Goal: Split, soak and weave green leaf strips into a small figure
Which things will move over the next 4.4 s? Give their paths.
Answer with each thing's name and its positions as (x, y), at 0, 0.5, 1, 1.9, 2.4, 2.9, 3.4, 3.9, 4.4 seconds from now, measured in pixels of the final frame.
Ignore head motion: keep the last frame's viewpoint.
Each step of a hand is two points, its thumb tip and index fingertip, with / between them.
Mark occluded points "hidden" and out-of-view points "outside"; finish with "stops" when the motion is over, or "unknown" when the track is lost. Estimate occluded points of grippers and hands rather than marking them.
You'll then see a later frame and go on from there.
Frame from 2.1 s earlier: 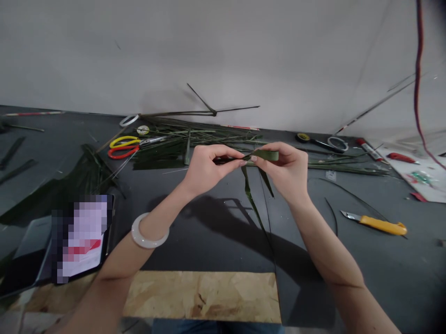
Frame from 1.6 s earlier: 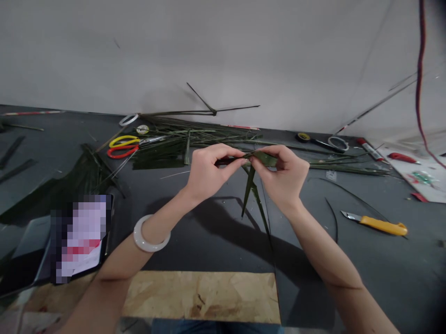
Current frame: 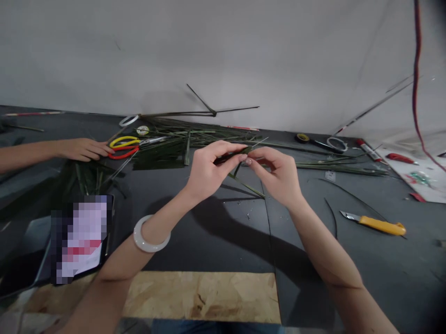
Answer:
partly woven green leaf figure: (245, 151) (247, 153) (248, 154) (239, 145) (248, 151) (249, 154) (243, 157) (239, 165) (243, 164)
left hand: (247, 155)/(246, 149) (250, 157)/(247, 155) (251, 157)/(249, 156) (246, 150)/(242, 145) (251, 154)/(249, 148) (250, 158)/(245, 153) (239, 158)/(244, 155) (236, 169)/(242, 166) (242, 171)/(245, 166)
right hand: (247, 160)/(243, 160) (250, 163)/(243, 162) (251, 163)/(244, 169) (258, 159)/(241, 153) (249, 163)/(247, 169) (247, 163)/(251, 168) (244, 167)/(243, 169) (246, 168)/(238, 171) (250, 165)/(245, 167)

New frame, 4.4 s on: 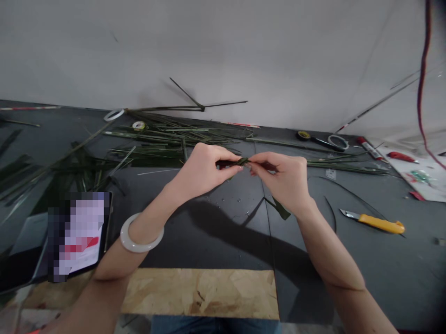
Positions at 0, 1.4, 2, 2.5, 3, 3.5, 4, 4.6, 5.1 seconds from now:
partly woven green leaf figure: (243, 161) (242, 164) (237, 156) (223, 138) (222, 134) (237, 149) (244, 152) (248, 152) (252, 159)
left hand: (242, 168)/(246, 163) (244, 169)/(245, 167) (235, 159)/(235, 158) (221, 140)/(218, 139) (222, 138)/(218, 137) (239, 151)/(235, 151) (249, 155)/(242, 154) (252, 157)/(242, 155) (254, 165)/(246, 162)
right hand: (250, 162)/(245, 165) (248, 166)/(244, 165) (247, 176)/(247, 144) (270, 154)/(263, 150) (270, 154)/(262, 153) (309, 133)/(296, 121) (262, 145)/(258, 143) (257, 157)/(253, 159) (256, 165)/(255, 155)

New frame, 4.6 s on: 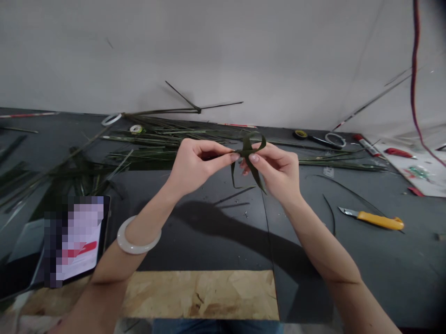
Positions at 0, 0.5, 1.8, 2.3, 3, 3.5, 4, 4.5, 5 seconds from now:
partly woven green leaf figure: (242, 153) (246, 160) (243, 168) (238, 160) (242, 163) (230, 151) (232, 158) (231, 160) (242, 170)
left hand: (245, 158)/(237, 156) (247, 165)/(240, 163) (244, 168)/(244, 168) (239, 163)/(241, 161) (242, 165)/(242, 162) (242, 152)/(236, 152) (242, 155)/(237, 154) (238, 152)/(235, 156) (243, 171)/(250, 172)
right hand: (250, 158)/(247, 159) (249, 165)/(249, 156) (239, 177)/(241, 177) (241, 171)/(239, 164) (252, 163)/(245, 167) (235, 166)/(235, 164) (228, 171)/(230, 169) (225, 172)/(235, 179) (239, 168)/(234, 167)

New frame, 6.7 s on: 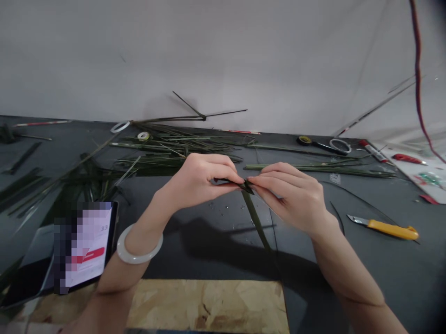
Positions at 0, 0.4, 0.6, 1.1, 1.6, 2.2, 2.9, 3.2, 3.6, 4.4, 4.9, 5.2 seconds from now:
partly woven green leaf figure: (245, 186) (238, 178) (238, 175) (240, 175) (243, 177) (226, 155) (245, 162) (247, 164) (247, 164) (242, 157) (237, 153) (242, 160)
left hand: (243, 183)/(242, 186) (235, 176)/(236, 171) (235, 177)/(239, 171) (238, 174)/(241, 172) (242, 178)/(246, 178) (230, 157)/(226, 154) (247, 168)/(242, 165) (250, 169)/(247, 165) (251, 170)/(246, 166) (246, 158)/(241, 153) (243, 154)/(239, 146) (246, 160)/(246, 159)
right hand: (254, 185)/(245, 186) (247, 187)/(237, 181) (247, 184)/(240, 182) (248, 182)/(240, 181) (250, 180)/(245, 183) (285, 161)/(279, 163) (254, 161)/(257, 150) (258, 159)/(266, 145) (263, 157)/(273, 147) (237, 179)/(240, 186) (238, 176)/(232, 173) (246, 171)/(241, 177)

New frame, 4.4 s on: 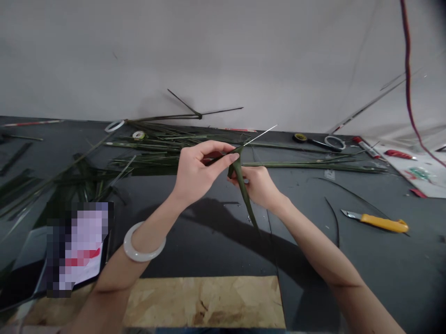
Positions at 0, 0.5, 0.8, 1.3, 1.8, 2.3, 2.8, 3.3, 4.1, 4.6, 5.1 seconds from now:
partly woven green leaf figure: (237, 155) (232, 151) (237, 158) (234, 153) (236, 159) (241, 163) (231, 173) (231, 180) (231, 183) stops
left hand: (240, 156)/(235, 151) (237, 152)/(233, 144) (241, 157)/(241, 156) (237, 154)/(238, 151) (240, 158)/(239, 151) (236, 164)/(242, 158) (230, 176)/(231, 172) (229, 182)/(231, 180) (232, 187)/(231, 183) stops
right hand: (233, 177)/(235, 184) (234, 174)/(227, 171) (241, 169)/(236, 175) (245, 167)/(237, 165) (236, 168)/(238, 171) (237, 168)/(239, 171) (232, 179)/(233, 181) (236, 183)/(231, 183) stops

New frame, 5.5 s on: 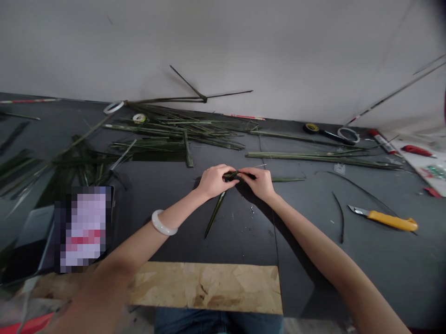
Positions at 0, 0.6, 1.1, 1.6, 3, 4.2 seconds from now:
partly woven green leaf figure: (233, 173) (233, 174) (231, 167) (231, 164) (236, 164) (236, 165)
left hand: (237, 179)/(237, 173) (236, 177)/(236, 175) (232, 167)/(233, 168) (231, 165)/(233, 165) (235, 166)/(236, 165) (236, 167)/(236, 166)
right hand: (239, 174)/(236, 173) (240, 174)/(235, 175) (255, 164)/(250, 162) (269, 154)/(266, 151) (247, 168)/(244, 166) (260, 157)/(265, 149)

